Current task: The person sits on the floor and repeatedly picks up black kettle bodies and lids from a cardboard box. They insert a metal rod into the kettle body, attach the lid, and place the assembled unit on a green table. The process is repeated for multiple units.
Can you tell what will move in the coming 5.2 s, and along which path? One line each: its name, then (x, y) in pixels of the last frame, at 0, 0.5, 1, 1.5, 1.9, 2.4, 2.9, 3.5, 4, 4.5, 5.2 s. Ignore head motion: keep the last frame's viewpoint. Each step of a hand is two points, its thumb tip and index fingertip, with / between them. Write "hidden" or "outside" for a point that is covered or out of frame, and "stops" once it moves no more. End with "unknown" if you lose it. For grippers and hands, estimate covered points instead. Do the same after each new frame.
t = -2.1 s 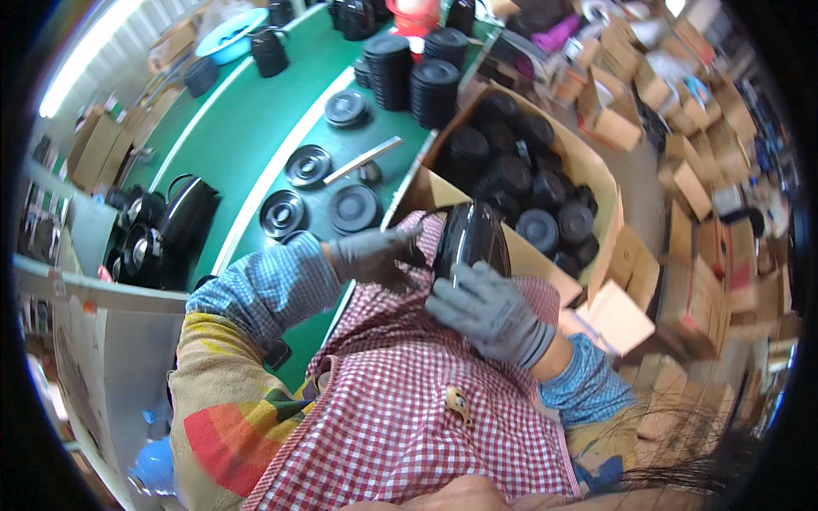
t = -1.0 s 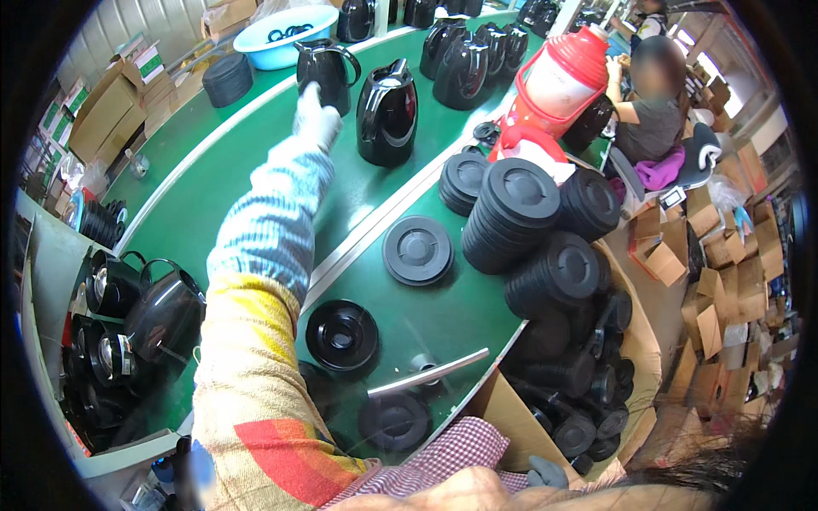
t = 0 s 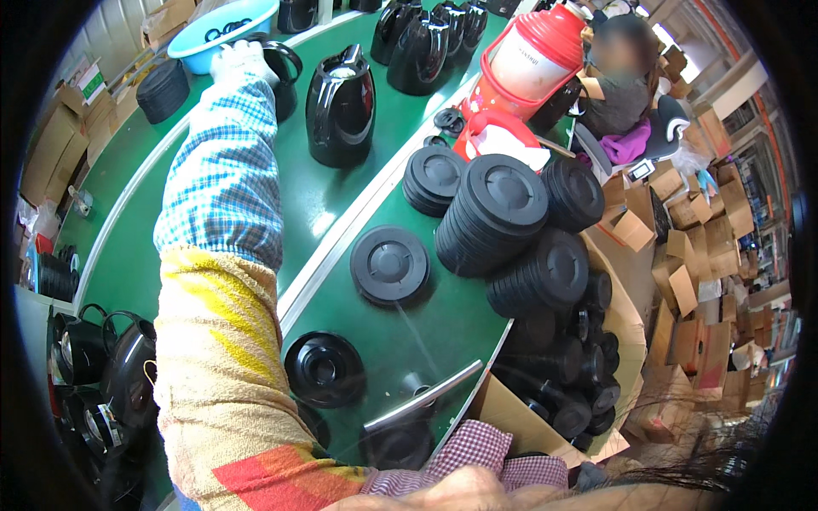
glossy black kettle: (270, 79) (211, 142) (561, 459) outside outside (512, 505) outside stops
metal T-handle tool: (423, 396) (416, 387) (617, 449) (586, 467) (596, 488) (570, 492) (548, 492) (550, 500) (547, 498) (542, 496) (553, 488)
left hand: (265, 75)/(251, 46) (198, 134)/(179, 115) (518, 495)/(529, 466) outside outside outside (556, 503)/(561, 488) outside/(555, 504) (564, 504)/(555, 499) (570, 464)/(559, 462) outside
right hand: (577, 473)/(587, 457) (403, 405)/(397, 364) (620, 450)/(611, 427) (581, 479)/(572, 466) (600, 498)/(597, 485) (578, 506)/(579, 487) (559, 506)/(558, 490) outside/(552, 492) (557, 510)/(561, 486) (584, 505)/(576, 471) (578, 492)/(564, 485)

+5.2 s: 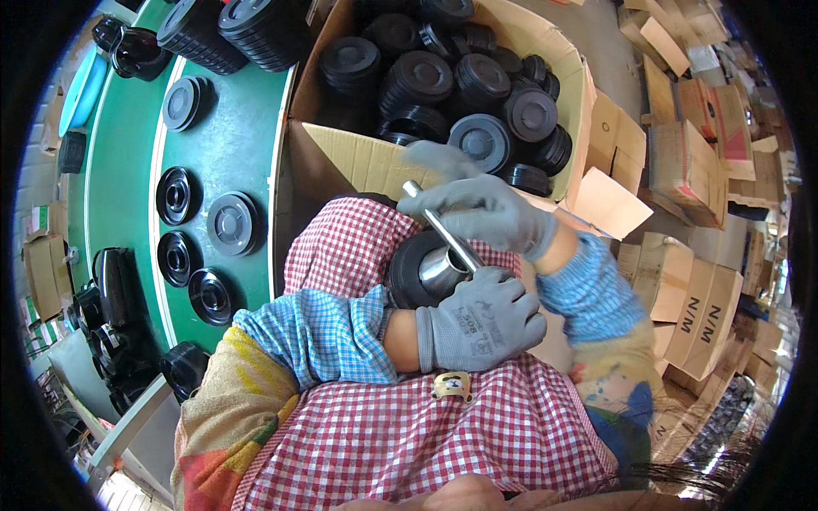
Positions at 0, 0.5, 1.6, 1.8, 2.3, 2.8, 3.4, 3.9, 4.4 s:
glossy black kettle: (419, 273) (419, 273) (419, 273) (419, 273) (425, 281) (284, 236) (110, 119) (118, 100) (118, 100)
glossy black kettle: (121, 285) (121, 285) (121, 285) (121, 285) (121, 285) (121, 285) (121, 285) (121, 285) (122, 266)
metal T-handle tool: (450, 243) (470, 269) (447, 247) (443, 260) (538, 219) (421, 111) (236, 143) stops
left hand: (519, 340)/(523, 323) (430, 354)/(400, 339) (431, 222)/(419, 222) (462, 206)/(452, 206) (351, 326)/(365, 323) (255, 297)/(251, 282) (130, 112)/(130, 117) (125, 188)/(115, 201) (134, 273)/(135, 297)
right hand: (441, 229)/(412, 219) (468, 297)/(476, 249) (473, 271)/(440, 194) (430, 303)/(425, 212) (522, 242)/(525, 190) (426, 144)/(432, 94) (297, 145)/(284, 104) (428, 172)/(422, 150) (456, 210)/(451, 187)

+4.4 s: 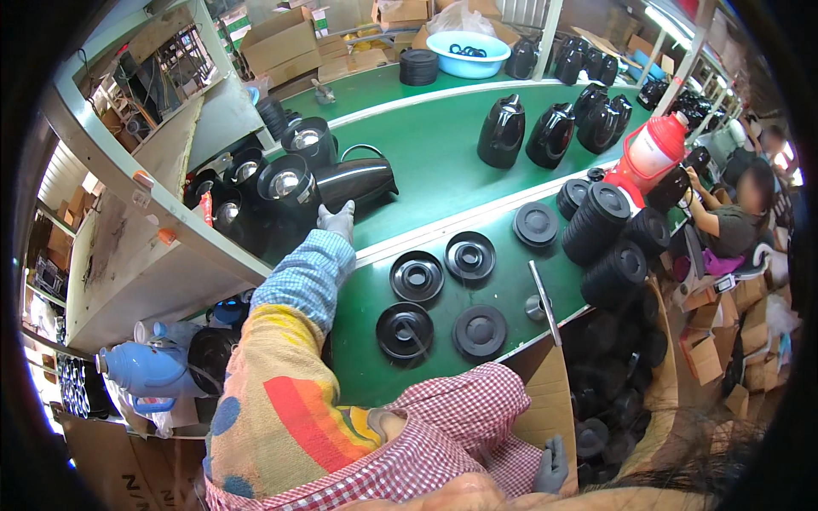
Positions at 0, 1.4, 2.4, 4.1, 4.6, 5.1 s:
glossy black kettle: (351, 185) outside outside (503, 489) (515, 485) (515, 485)
round black lid: (479, 332) (479, 332) (479, 332) (479, 332) (495, 328) (564, 468)
left hand: (351, 204)/(320, 205) (518, 438)/(532, 439) (496, 455)/(519, 445) (505, 432)/(532, 436) (483, 334)/(491, 315) (566, 449)/(571, 444)
right hand: (546, 451)/(556, 437) outside outside (509, 494)/(528, 481) (550, 482)/(567, 469) (556, 479)/(585, 463)

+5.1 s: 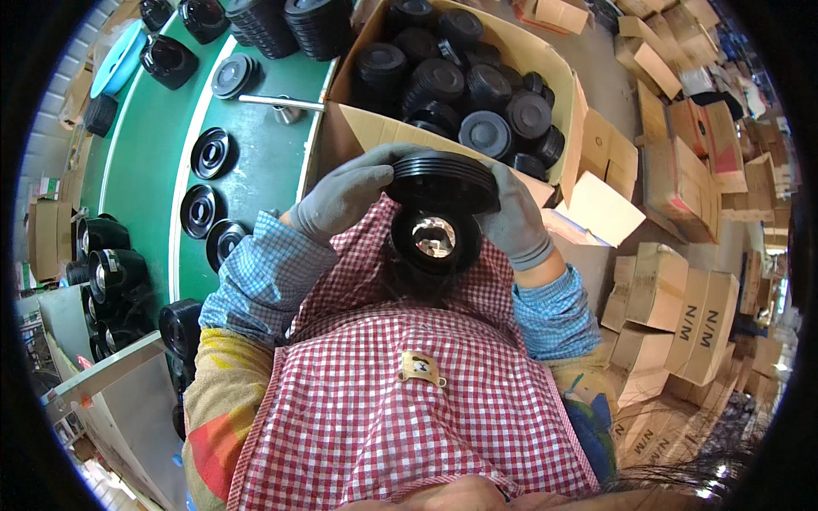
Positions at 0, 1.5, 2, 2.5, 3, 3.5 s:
glossy black kettle: (431, 253) (442, 254) (428, 273) stops
round black lid: (442, 181) (486, 206) (441, 241) (442, 246) (441, 244) (452, 236)
left hand: (388, 164)/(424, 155) (437, 244)/(440, 213) (419, 208)/(441, 216) (424, 228)/(442, 228) (425, 226)/(443, 227) (430, 259)/(445, 230)
right hand: (468, 200)/(473, 155) (523, 201)/(521, 187) (466, 227)/(468, 233) (457, 238)/(481, 245) (459, 236)/(482, 245) (458, 248)/(467, 238)

